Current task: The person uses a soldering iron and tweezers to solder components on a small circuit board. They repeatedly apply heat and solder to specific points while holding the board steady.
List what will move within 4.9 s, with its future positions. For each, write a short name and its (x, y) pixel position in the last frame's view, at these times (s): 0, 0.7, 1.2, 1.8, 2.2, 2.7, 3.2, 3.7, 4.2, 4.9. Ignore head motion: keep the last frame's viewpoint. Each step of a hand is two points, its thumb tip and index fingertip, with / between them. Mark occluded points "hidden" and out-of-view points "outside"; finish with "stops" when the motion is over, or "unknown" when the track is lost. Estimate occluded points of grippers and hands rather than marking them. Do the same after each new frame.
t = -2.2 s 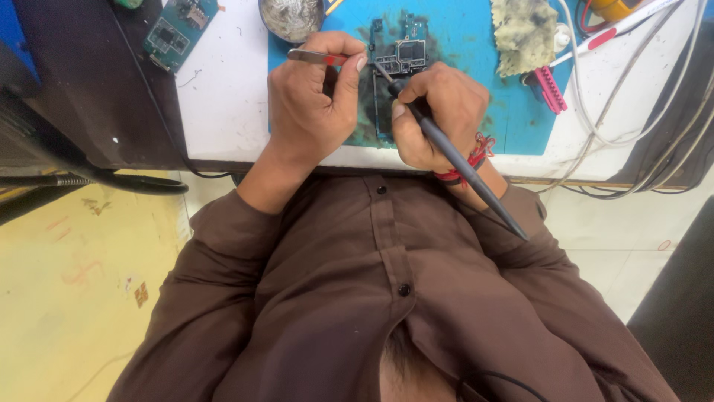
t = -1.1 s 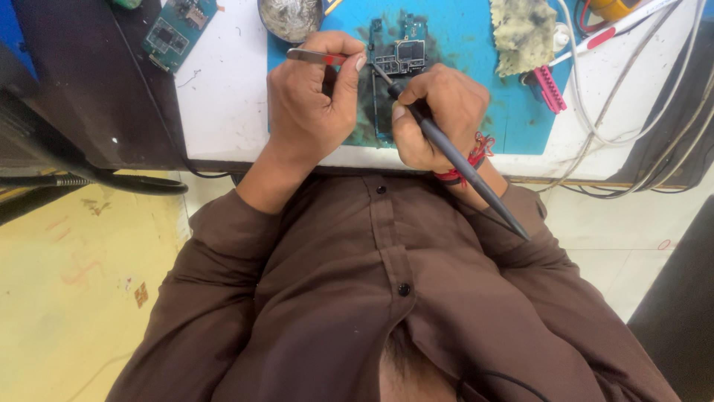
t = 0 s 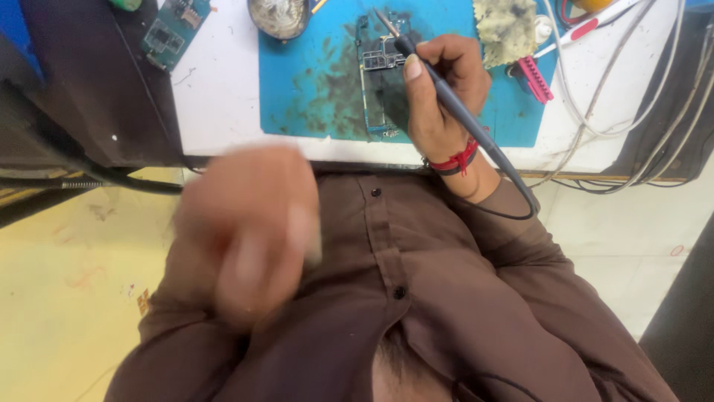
grey soldering iron: (448, 97) (412, 89) (407, 90) (407, 89) (409, 89) (409, 90) (416, 89) (440, 77) (451, 106) (441, 112)
red-handled metal tweezers: hidden hidden hidden hidden (259, 87) (286, 71) (319, 65) (322, 58) (330, 53) (338, 56)
phone circuit board with long thin arm: (384, 59) (387, 65) (384, 67) (373, 62) (375, 59) (375, 60) (373, 70) stops
left hand: (264, 146)/(268, 146) (345, 315)/(357, 309) (345, 323)/(359, 307) (267, 193)/(290, 156) (274, 81)/(282, 40) (304, 67)/(288, 34) (337, 61)/(337, 47) (342, 50)/(342, 44) (350, 47)/(349, 38) (359, 49)/(356, 38)
right hand: (413, 56)/(423, 45) (365, 90)/(407, 38) (379, 92)/(400, 45) (384, 81)/(404, 42) (381, 74)/(405, 36) (378, 75)/(400, 32) (405, 68)/(404, 26) (416, 47)/(447, 5) (417, 79)/(430, 75) (409, 83)/(425, 79)

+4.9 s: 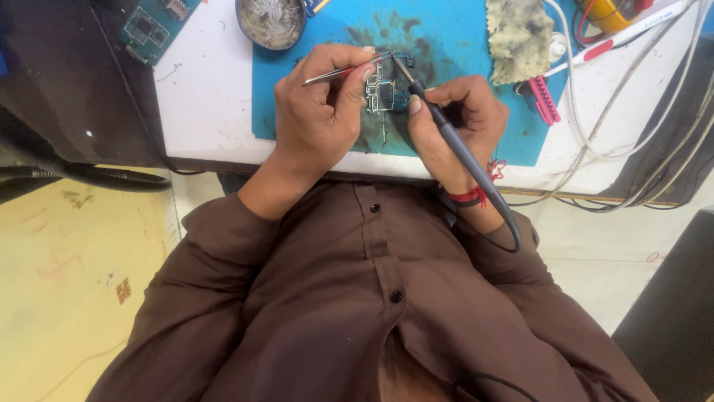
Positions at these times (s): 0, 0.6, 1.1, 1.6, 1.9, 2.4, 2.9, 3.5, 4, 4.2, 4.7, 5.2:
grey soldering iron: (448, 132) (447, 134) (447, 136) (447, 135) (449, 135) (449, 133) (450, 132) (445, 143) (447, 141) (448, 142) (461, 128) (417, 111)
red-handled metal tweezers: (345, 70) (344, 70) (344, 70) (345, 70) (344, 70) (344, 69) (345, 68) (332, 86) (331, 85) (331, 86) (320, 90) (322, 76)
left hand: (368, 64)/(366, 53) (368, 63)/(364, 53) (367, 65)/(363, 55) (368, 63)/(362, 55) (367, 64)/(361, 56) (367, 62)/(362, 56) (367, 62)/(362, 56) (357, 78)/(350, 70) (356, 75)/(347, 72) (357, 75)/(349, 72) (346, 79)/(339, 71) (343, 71)/(338, 57)
right hand: (417, 99)/(435, 96) (417, 101)/(435, 98) (417, 101)/(436, 99) (419, 101)/(435, 99) (419, 100)/(435, 98) (419, 98)/(436, 98) (420, 99)/(435, 97) (413, 113)/(431, 114) (414, 111)/(431, 111) (415, 111)/(432, 115) (434, 89)/(438, 72) (364, 112)/(406, 54)

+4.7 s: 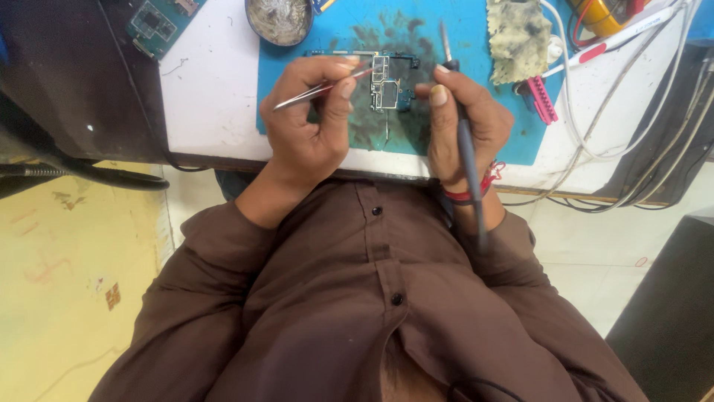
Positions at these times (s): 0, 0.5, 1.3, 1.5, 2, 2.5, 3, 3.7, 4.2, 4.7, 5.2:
grey soldering iron: (463, 128) (419, 111) (430, 111) (450, 106) (442, 159) (436, 154) (436, 152) (437, 154) (438, 150) (439, 154) (442, 155)
red-handled metal tweezers: (324, 88) (326, 74) (318, 113) (328, 98) (340, 84) stops
left hand: (350, 78)/(343, 70) (347, 69)/(343, 56) (341, 109)/(333, 95) (350, 94)/(345, 78) (364, 76)/(360, 71) stops
right hand: (437, 89)/(441, 73) (366, 111)/(409, 54) (406, 85)/(428, 47) (425, 90)/(467, 43) (418, 128)/(434, 126) (409, 125)/(426, 119) (409, 120)/(427, 117) (410, 121)/(427, 118) (411, 117)/(426, 113) (412, 121)/(427, 116) (415, 119)/(432, 116)

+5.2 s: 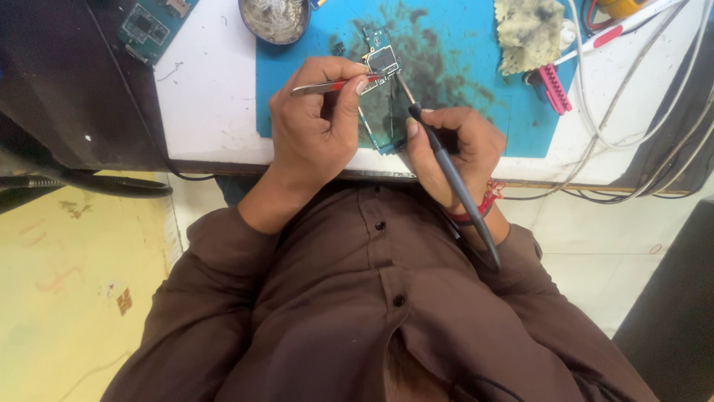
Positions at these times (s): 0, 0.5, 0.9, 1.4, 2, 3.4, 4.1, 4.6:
red-handled metal tweezers: (335, 86) (324, 79) (295, 139) (322, 111) (327, 92) stops
left hand: (361, 76)/(358, 73) (346, 75)/(342, 55) (323, 116)/(317, 109) (355, 102)/(349, 92) (362, 84)/(356, 81) stops
right hand: (414, 120)/(431, 116) (417, 123)/(430, 116) (405, 128)/(420, 123) stops

